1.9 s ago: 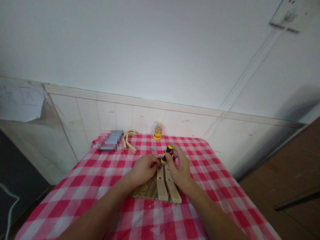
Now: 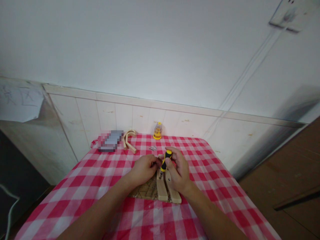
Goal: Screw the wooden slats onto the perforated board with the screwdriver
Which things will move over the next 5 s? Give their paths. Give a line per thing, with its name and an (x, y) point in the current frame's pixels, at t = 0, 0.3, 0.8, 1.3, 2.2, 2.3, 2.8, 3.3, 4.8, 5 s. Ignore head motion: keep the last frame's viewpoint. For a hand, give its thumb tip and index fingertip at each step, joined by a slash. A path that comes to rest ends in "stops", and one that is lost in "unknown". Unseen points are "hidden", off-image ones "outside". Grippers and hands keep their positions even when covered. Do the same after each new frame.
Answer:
yellow and black screwdriver: (166, 161) (166, 162) (167, 161) (169, 158) (166, 155) (167, 155) (166, 154) (166, 155) (166, 161) (167, 161)
right hand: (168, 159)/(166, 149) (168, 158)/(166, 150) (167, 156)/(169, 151) (169, 154)/(172, 149) (168, 154)/(167, 142) (168, 154)/(167, 142) (166, 153)/(167, 142) (165, 153)/(168, 145) (167, 157)/(167, 149) (166, 156)/(168, 149)

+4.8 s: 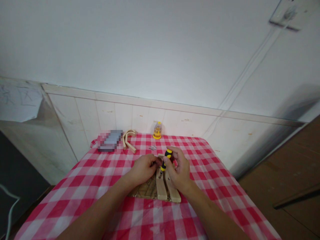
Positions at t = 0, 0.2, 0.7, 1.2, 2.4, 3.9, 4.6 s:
yellow and black screwdriver: (166, 161) (166, 161) (167, 161) (168, 154) stops

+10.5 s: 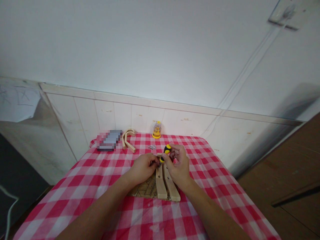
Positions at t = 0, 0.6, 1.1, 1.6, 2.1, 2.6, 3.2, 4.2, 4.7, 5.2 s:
yellow and black screwdriver: (165, 154) (167, 158) stops
right hand: (165, 153)/(169, 146) (166, 156)/(168, 145) (166, 158)/(167, 148) (168, 158)/(167, 148) (165, 160)/(165, 148) (164, 159)/(166, 149) (164, 158)/(167, 150) (164, 158)/(167, 151) (165, 158)/(168, 150) (168, 157)/(166, 148)

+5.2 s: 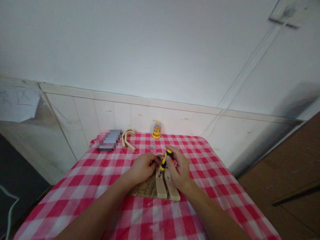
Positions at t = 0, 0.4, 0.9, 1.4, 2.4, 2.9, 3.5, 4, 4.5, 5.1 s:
yellow and black screwdriver: (166, 160) (166, 160) (166, 160) (166, 161) (167, 160) (167, 161) (167, 161) (170, 158) (169, 153) (164, 153)
right hand: (168, 156)/(166, 147) (167, 156)/(165, 147) (165, 155)/(167, 149) (165, 156)/(167, 150) (165, 155)/(169, 151) (165, 155)/(169, 152) (164, 155)/(168, 149) (168, 151)/(174, 149) (167, 150)/(171, 143) (166, 152)/(164, 141)

